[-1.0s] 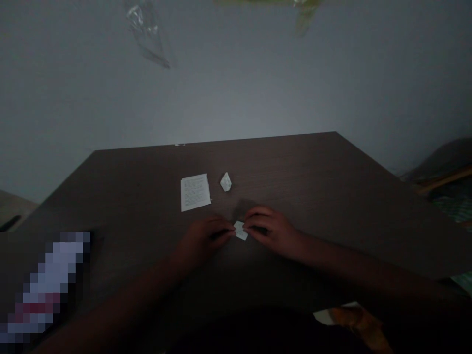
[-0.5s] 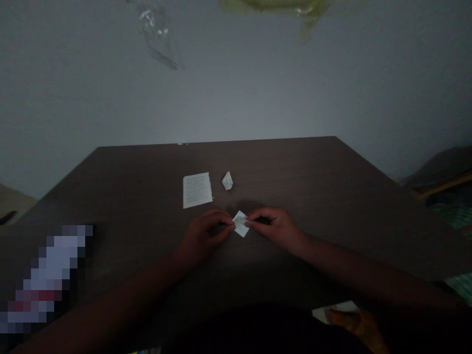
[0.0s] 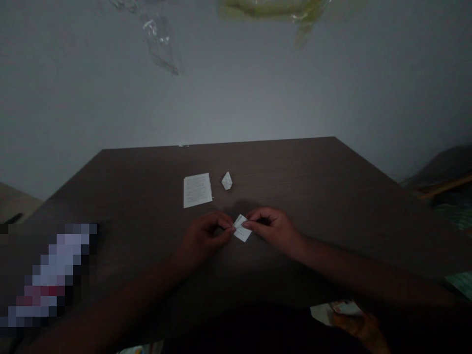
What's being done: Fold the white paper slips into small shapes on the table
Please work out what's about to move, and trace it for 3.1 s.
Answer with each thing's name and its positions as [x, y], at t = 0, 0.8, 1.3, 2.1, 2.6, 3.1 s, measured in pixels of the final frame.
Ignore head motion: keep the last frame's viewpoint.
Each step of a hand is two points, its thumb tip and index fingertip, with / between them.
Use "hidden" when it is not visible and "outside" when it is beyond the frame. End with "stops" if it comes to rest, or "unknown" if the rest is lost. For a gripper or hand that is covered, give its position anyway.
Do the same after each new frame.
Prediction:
small folded white paper slip: [242, 228] [244, 233] [244, 230] [240, 240] stops
left hand: [234, 230]/[228, 234] [235, 233]/[227, 232] [230, 237]/[233, 221] [231, 236]/[237, 235] [225, 245]/[234, 247] [230, 256]/[241, 246]
right hand: [240, 225]/[247, 228] [239, 228]/[251, 226] [241, 221]/[255, 219] [242, 233]/[242, 237] [247, 243]/[240, 241] [246, 238]/[241, 238]

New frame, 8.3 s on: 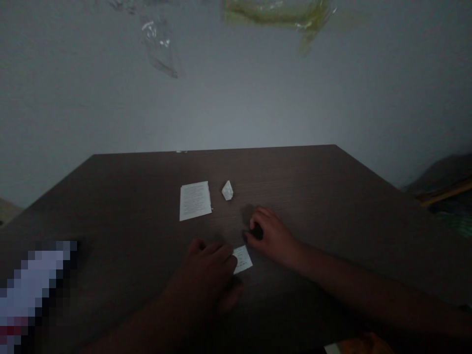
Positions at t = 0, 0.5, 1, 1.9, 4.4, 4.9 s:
small folded white paper slip: [241, 260] [237, 265] [248, 252] [239, 255] [243, 252] [245, 251]
left hand: [233, 281]/[231, 273] [225, 266]/[239, 258] [225, 264]/[243, 256] [228, 255]/[237, 254] unknown
right hand: [248, 234]/[252, 231] [243, 267]/[239, 252] [244, 255]/[243, 259] [243, 254]/[243, 259] [240, 248]/[243, 255] [242, 243]/[252, 252]

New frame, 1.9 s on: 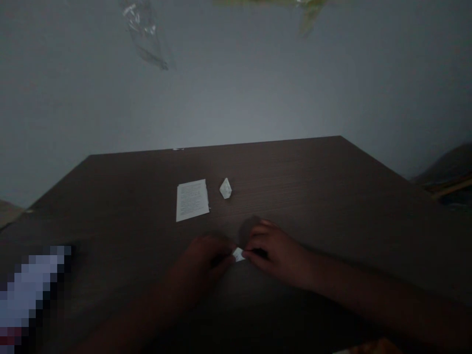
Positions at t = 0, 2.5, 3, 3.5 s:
right hand: [242, 254]/[243, 259] [239, 249]/[243, 256] [241, 243]/[251, 253] [241, 245]/[251, 255]

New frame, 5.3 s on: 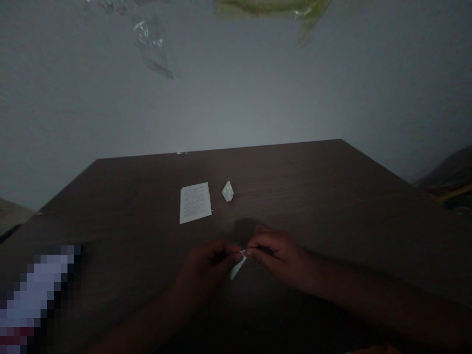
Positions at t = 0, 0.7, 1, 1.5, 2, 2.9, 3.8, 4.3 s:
small folded white paper slip: [238, 264] [237, 261] [238, 259] [239, 258] [238, 258] [239, 255] [243, 249] [242, 256]
left hand: [239, 253]/[240, 262] [232, 253]/[238, 259] [228, 262]/[238, 262] [229, 267]/[241, 262] [229, 275]/[242, 264] [232, 266]/[238, 261] [238, 259]/[243, 254] [231, 259]/[239, 250]
right hand: [243, 251]/[249, 262] [240, 250]/[245, 253] [249, 264]/[243, 260] [249, 260]/[244, 256] [249, 252]/[247, 249] [251, 247]/[246, 247] [242, 257]/[243, 253] [244, 254]/[239, 254]

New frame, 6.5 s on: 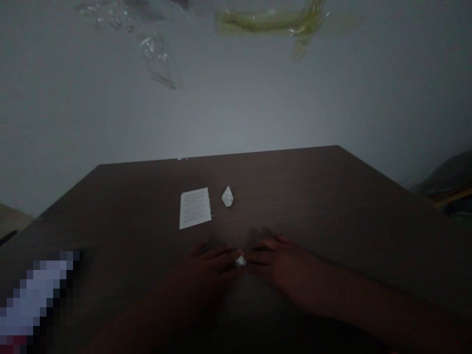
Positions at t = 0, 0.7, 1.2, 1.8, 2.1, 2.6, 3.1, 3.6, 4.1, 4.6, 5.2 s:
left hand: [213, 289]/[245, 272] [215, 280]/[246, 267] [225, 281]/[242, 279] [226, 284]/[238, 281] [226, 286]/[239, 282] [227, 287]/[241, 278] [230, 266]/[234, 275] [232, 263]/[235, 274] [232, 263]/[243, 267] [230, 265]/[236, 273] [229, 265]/[244, 262]
right hand: [266, 278]/[242, 276] [262, 270]/[242, 271] [250, 269]/[242, 268] [250, 268]/[245, 269] [251, 268]/[249, 271] [247, 265]/[250, 268] [247, 265]/[250, 265] [249, 258]/[247, 259] [247, 260]/[248, 260] [249, 263]/[250, 263] [250, 250]/[248, 250]

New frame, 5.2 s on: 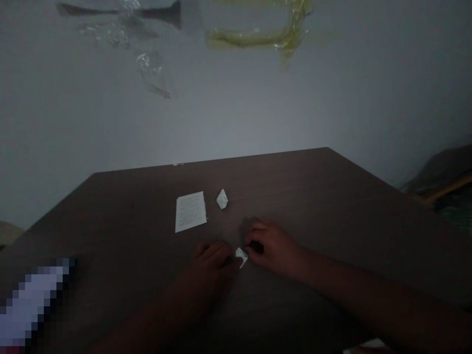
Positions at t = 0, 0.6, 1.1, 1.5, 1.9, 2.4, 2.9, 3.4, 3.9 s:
left hand: [226, 266]/[241, 262] [228, 261]/[237, 272] [225, 265]/[237, 267] [225, 270]/[242, 267] [230, 270]/[241, 265] [231, 265]/[239, 268] [229, 261]/[241, 264] [229, 261]/[238, 249] [234, 256]/[236, 260]
right hand: [246, 251]/[245, 251] [240, 266]/[245, 256] [243, 263]/[245, 256] [248, 254]/[246, 254] [247, 261]/[247, 257] [244, 264]/[244, 260] [247, 251]/[247, 253] [244, 255]/[245, 255] [238, 256]/[240, 252]

